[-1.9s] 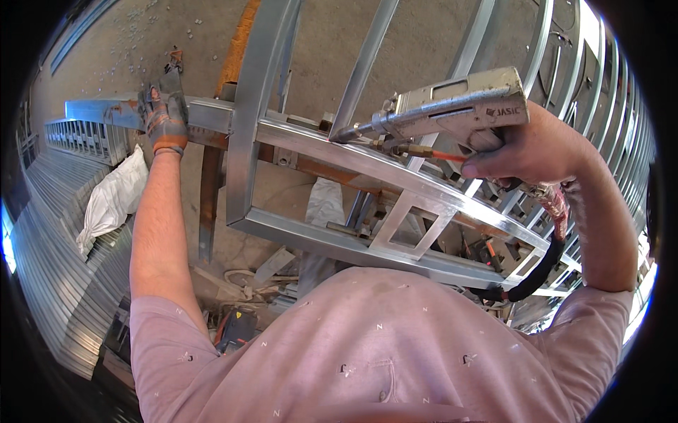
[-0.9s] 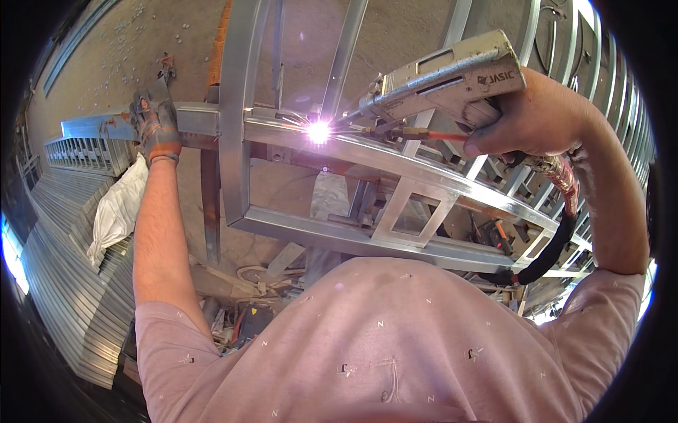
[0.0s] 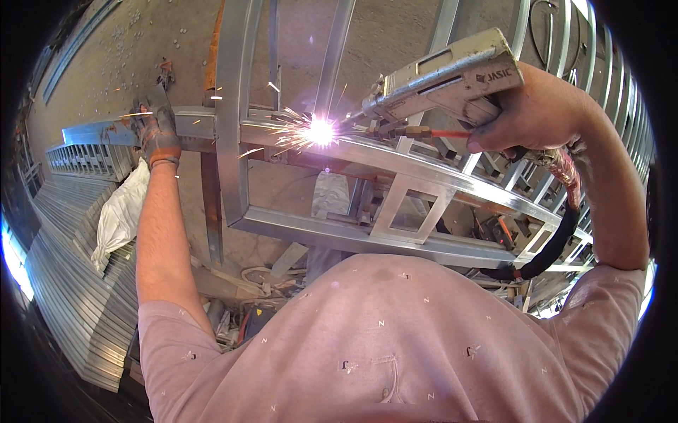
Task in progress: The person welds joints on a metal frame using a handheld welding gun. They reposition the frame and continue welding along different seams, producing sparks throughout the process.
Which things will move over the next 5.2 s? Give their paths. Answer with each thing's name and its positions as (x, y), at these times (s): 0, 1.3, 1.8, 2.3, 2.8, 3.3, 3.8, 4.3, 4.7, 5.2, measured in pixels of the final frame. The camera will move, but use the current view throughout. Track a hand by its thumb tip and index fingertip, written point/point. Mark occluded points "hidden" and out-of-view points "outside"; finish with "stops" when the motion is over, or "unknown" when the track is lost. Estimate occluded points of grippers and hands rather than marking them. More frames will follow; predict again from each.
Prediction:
handheld JASIC welding gun: (447, 79) (457, 85) (513, 126) (508, 127) (509, 122) (510, 122) (514, 123) (518, 126) (525, 124) (512, 123)
left hand: (163, 114)/(143, 105) (161, 109)/(142, 103) (157, 112)/(139, 102) (156, 117)/(134, 102) (155, 113)/(135, 105) (153, 109)/(133, 106) (145, 108)/(136, 110) (151, 116)/(133, 106) stops
right hand: (479, 146)/(460, 111) (489, 157)/(472, 116) (533, 189)/(517, 144) (525, 189)/(510, 146) (529, 188)/(512, 139) (528, 185)/(517, 138) (532, 188)/(518, 137) (536, 190)/(521, 143) (541, 191)/(529, 146) (527, 190)/(512, 140)

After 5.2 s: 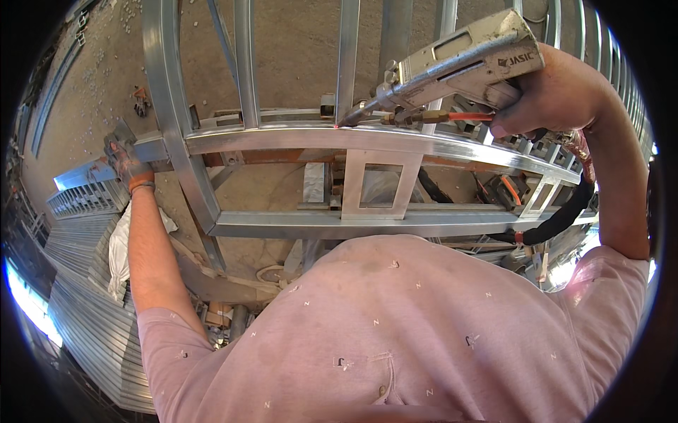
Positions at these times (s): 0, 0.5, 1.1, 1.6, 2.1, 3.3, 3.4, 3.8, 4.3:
handheld JASIC welding gun: (468, 66) (468, 65) (472, 66) (471, 70) (476, 71) (528, 97) stops
left hand: (133, 148)/(112, 141) (126, 142)/(110, 138) (118, 143)/(118, 144) (130, 145)/(111, 139) (126, 143)/(117, 141) (116, 140)/(107, 150) stops
right hand: (503, 139)/(475, 85) (501, 134)/(477, 88) (503, 137)/(480, 87) (504, 138)/(480, 94) (505, 141)/(480, 94) (551, 163)/(535, 115) (552, 162)/(536, 116) (550, 160)/(529, 109) (551, 159)/(533, 111)

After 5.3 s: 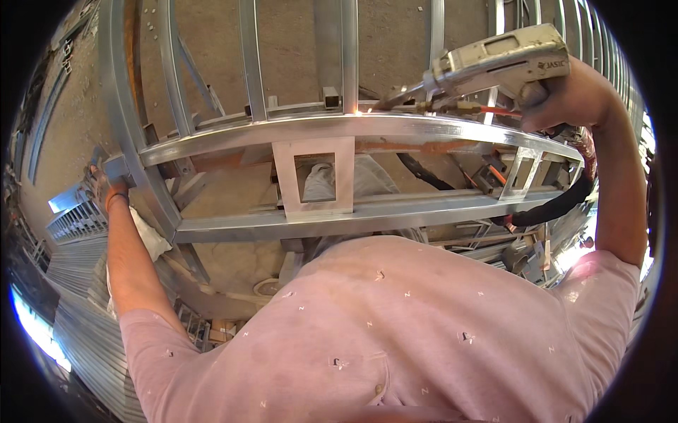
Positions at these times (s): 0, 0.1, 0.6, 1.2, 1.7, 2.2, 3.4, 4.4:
handheld JASIC welding gun: (500, 66) (511, 73) (402, 182) (375, 180) (376, 181) (382, 178) (396, 178) (449, 183)
left hand: (98, 164)/(89, 165) (95, 163)/(87, 164) (106, 156)/(89, 156) (104, 150)/(88, 151) stops
right hand: (531, 133)/(506, 85) (539, 143)/(517, 93) (435, 226)/(402, 174) (407, 227)/(376, 184) (408, 226)/(378, 185) (412, 221)/(383, 180) (424, 223)/(398, 180) (468, 227)/(450, 183)

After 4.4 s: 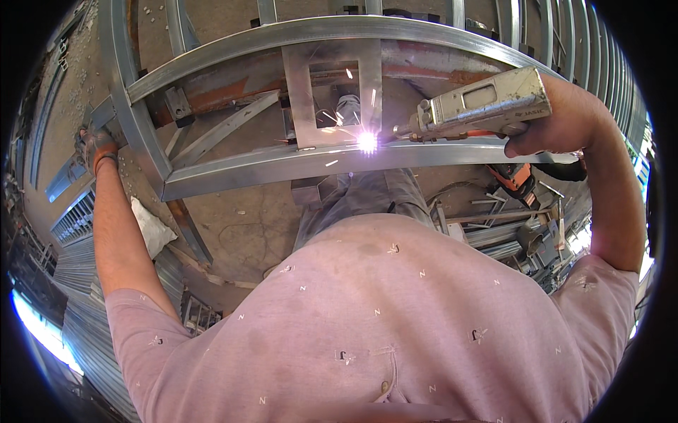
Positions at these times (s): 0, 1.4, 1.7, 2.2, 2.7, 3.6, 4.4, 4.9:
handheld JASIC welding gun: (487, 106) (495, 104) (503, 106) (504, 107) (519, 80) (430, 103) (431, 103) (468, 100)
right hand: (515, 156)/(488, 107) (524, 151)/(494, 107) (530, 156)/(497, 109) (533, 154)/(501, 105) (536, 142)/(511, 96) (462, 151)/(422, 108) (464, 149)/(422, 104) (484, 149)/(452, 94)

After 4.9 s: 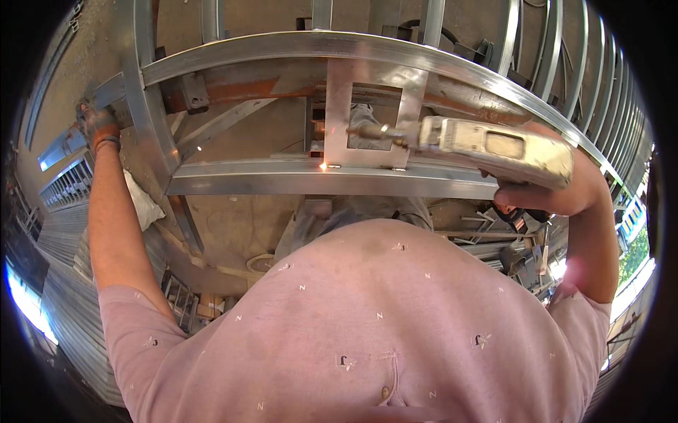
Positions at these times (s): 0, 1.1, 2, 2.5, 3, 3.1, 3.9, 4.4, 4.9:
handheld JASIC welding gun: (498, 151) (407, 164) (410, 161) (416, 161) (420, 165) (420, 167) (444, 177) (459, 175) (462, 173)
steel railing frame: (378, 49) (388, 40) (390, 42) (390, 45) (389, 42) (389, 43) (388, 30) (386, 39) (387, 40)
left hand: (96, 105)/(82, 103) (97, 73)/(81, 80) (96, 75)/(81, 80) (97, 74)/(82, 83) (98, 74)/(81, 81) (97, 74)/(80, 82) (104, 76)/(89, 74) (97, 81)/(83, 80) (96, 79)/(81, 87)
right hand: (502, 198)/(486, 143) (417, 185)/(434, 165) (417, 182)/(438, 166) (421, 181)/(443, 165) (423, 186)/(442, 163) (423, 189)/(442, 164) (446, 198)/(463, 173) (465, 192)/(480, 176) (464, 193)/(485, 178)

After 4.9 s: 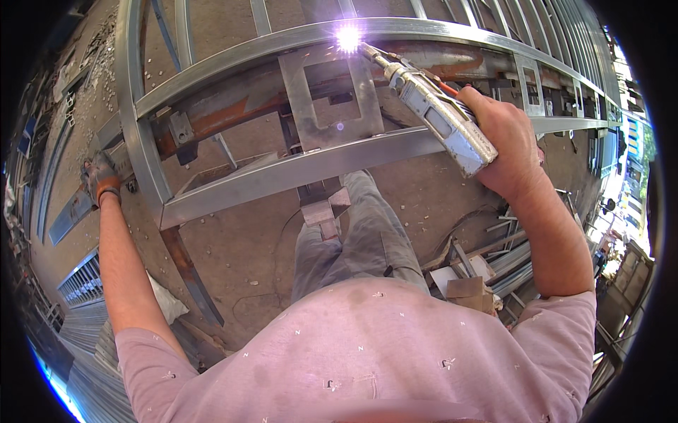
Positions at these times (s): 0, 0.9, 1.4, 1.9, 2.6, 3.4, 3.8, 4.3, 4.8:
handheld JASIC welding gun: (441, 115) (447, 117) (450, 117) (467, 120) (591, 35) outside outside outside outside
steel railing frame: (319, 33) (317, 34) (316, 34) (314, 32) (305, 66) (279, 147) (276, 154) (272, 154) (269, 157)
left hand: (98, 154)/(85, 164) (98, 162)/(85, 161) (98, 159)/(84, 161) (99, 156)/(84, 161) (108, 61)/(94, 70) (124, 64)/(92, 79) (122, 70)/(91, 81) stops
right hand: (454, 133)/(463, 107) (461, 132)/(469, 110) (463, 132)/(470, 109) (475, 141)/(481, 116) (608, 78)/(592, 39) (514, 13)/(483, 5) stops

